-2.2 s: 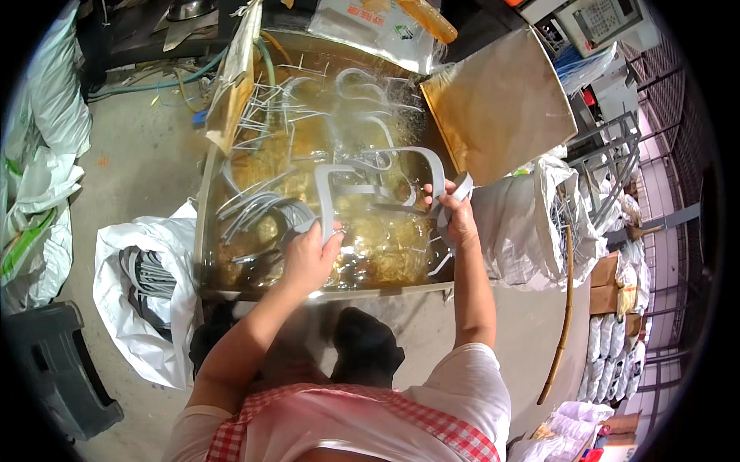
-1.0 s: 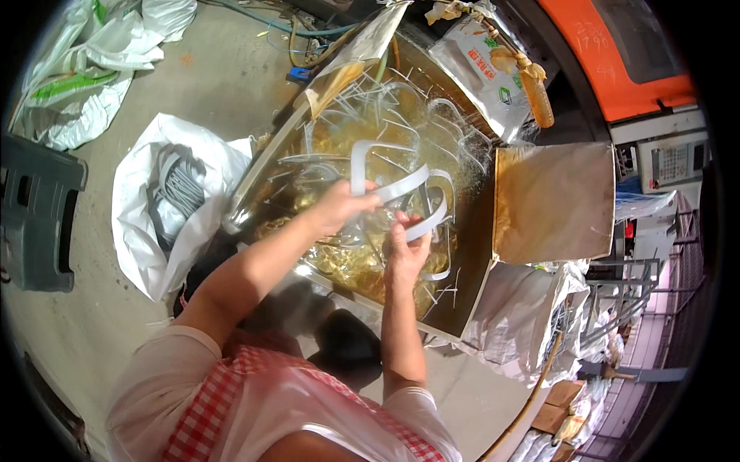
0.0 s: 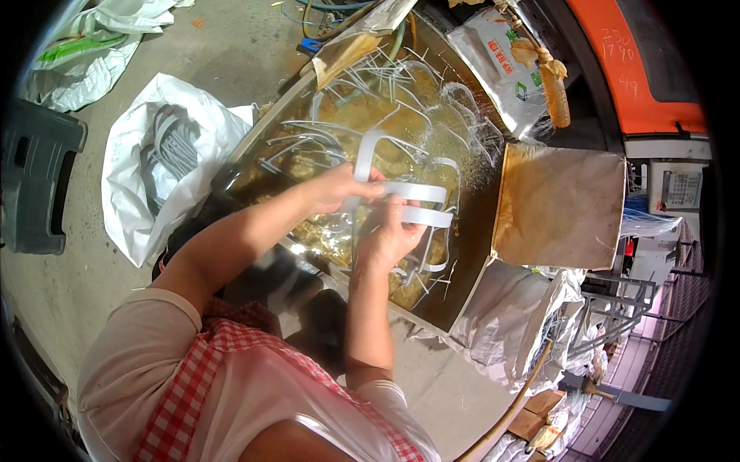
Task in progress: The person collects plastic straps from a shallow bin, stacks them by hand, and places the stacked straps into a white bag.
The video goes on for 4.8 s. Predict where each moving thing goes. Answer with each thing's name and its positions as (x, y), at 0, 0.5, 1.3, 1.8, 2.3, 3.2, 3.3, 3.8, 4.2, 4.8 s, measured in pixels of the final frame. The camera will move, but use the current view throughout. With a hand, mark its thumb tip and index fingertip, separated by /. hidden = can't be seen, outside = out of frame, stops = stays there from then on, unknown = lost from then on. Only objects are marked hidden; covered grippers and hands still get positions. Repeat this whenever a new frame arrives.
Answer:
stack of grey plastic straps: (399, 188) (368, 179) (362, 165) (378, 162) (359, 162) (356, 142) (369, 154) (373, 217) (380, 195) (402, 147)
left hand: (382, 189)/(385, 188) (365, 213)/(379, 201) (358, 161)/(372, 154) (371, 223)/(381, 206) (346, 209)/(365, 189) (362, 206)/(375, 183) (369, 225)/(385, 207) (370, 241)/(397, 231) (368, 167)/(365, 153) (357, 179)/(352, 166)
right hand: (397, 197)/(408, 195) (345, 215)/(368, 202) (407, 246)/(411, 245) (420, 211)/(420, 205) (399, 227)/(386, 239) (446, 246)/(439, 235) (442, 225)/(441, 217) (388, 192)/(395, 155) (404, 191)/(401, 179) (413, 197)/(433, 178)

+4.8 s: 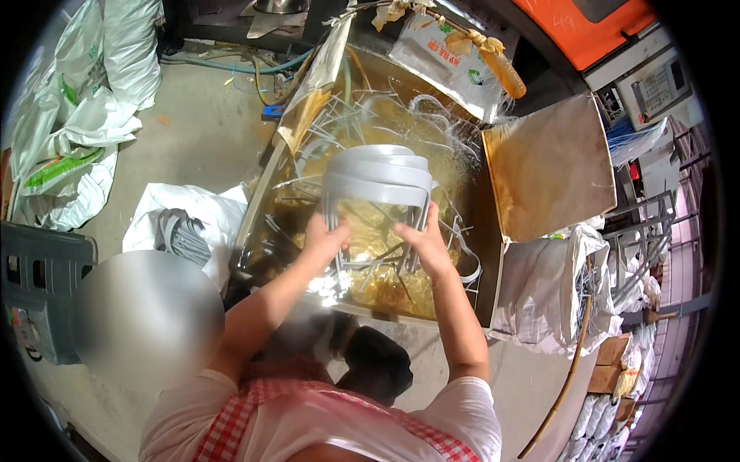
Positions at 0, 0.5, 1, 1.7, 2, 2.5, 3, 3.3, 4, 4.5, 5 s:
stack of grey plastic straps: (377, 182) (363, 163) (342, 148) (122, 232) (152, 222) (192, 256) hidden hidden hidden hidden hidden
small stack of grey plastic straps: hidden hidden hidden (420, 224) (420, 224) (420, 224) (420, 224) (420, 224) (423, 225) (371, 239) (362, 223)
white woven bag: (185, 233) (185, 233) (185, 233) (173, 277) (196, 280) (169, 269) stops
left hand: (349, 225)/(341, 214) (328, 221)/(328, 208) (321, 218)/(323, 203) (133, 275)/(126, 272) (141, 258)/(132, 246) (179, 270)/(182, 268) (178, 273)/(179, 258) (211, 246)/(208, 226) (350, 289)/(353, 277) (369, 251)/(368, 241) (356, 251)/(355, 250)
right hand: (402, 223)/(415, 198) (391, 269)/(377, 245) (611, 259)/(622, 257) (210, 272)/(203, 251) (223, 290)/(216, 294) (211, 301)/(202, 306) (308, 252)/(311, 237) (409, 265)/(424, 255) (401, 246)/(407, 239) (353, 278)/(355, 274) (391, 266)/(389, 273)

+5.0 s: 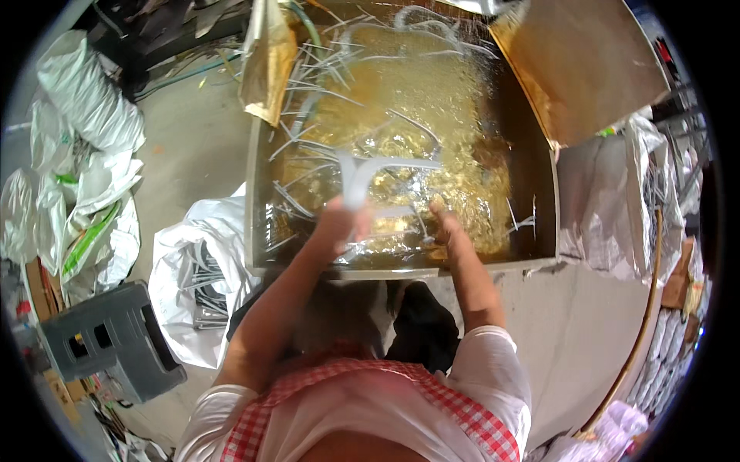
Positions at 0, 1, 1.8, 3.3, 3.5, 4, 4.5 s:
small stack of grey plastic straps: (358, 179) (375, 161) (369, 217) (260, 93) (183, 170) (209, 305) (213, 295)
white woven bag: (202, 281) (202, 281) (202, 281) (202, 281) (202, 281) (224, 279) (222, 287)
left hand: (366, 212)/(365, 210) (390, 201)/(382, 194) (353, 255)/(399, 241) (247, 175)/(231, 165) (184, 233)/(176, 224) (174, 315)/(176, 312) (170, 325)/(162, 319)
right hand: (433, 206)/(433, 213) (422, 135)/(412, 130) (374, 192)/(353, 139) (334, 164)/(348, 113) (230, 194)/(241, 167) (220, 270)/(207, 259) (227, 290)/(231, 263)

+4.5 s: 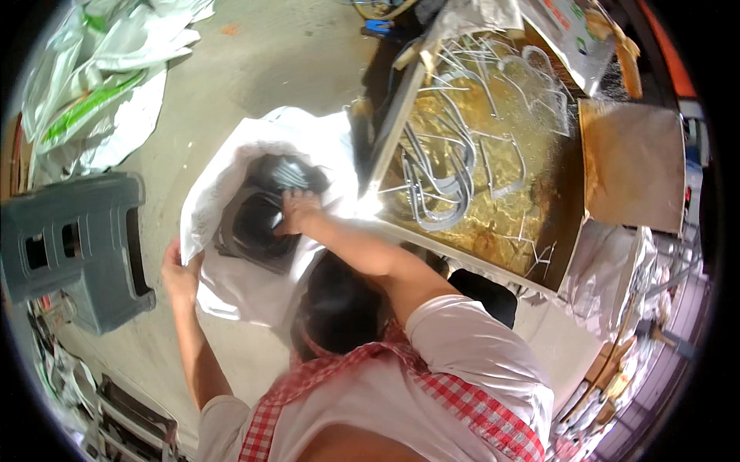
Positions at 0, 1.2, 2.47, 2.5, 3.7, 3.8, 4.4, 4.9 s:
bundle of curved grey plastic straps: (439, 167) (451, 177) (526, 198) (529, 198) (539, 156) (538, 153) (423, 76) (264, 180)
left hand: (195, 252)/(183, 240) (462, 218)/(455, 194) (537, 236)/(551, 221) (538, 236)/(552, 223) (536, 172)/(488, 132) (542, 191)/(493, 129) (401, 144)/(349, 100) (224, 202)/(198, 168)
right hand: (278, 224)/(291, 194) (475, 181)/(455, 181) (520, 177)/(514, 140) (521, 179)/(515, 142) (532, 166)/(535, 157) (533, 163)/(542, 150) (469, 173)/(491, 125) (342, 166)/(357, 146)

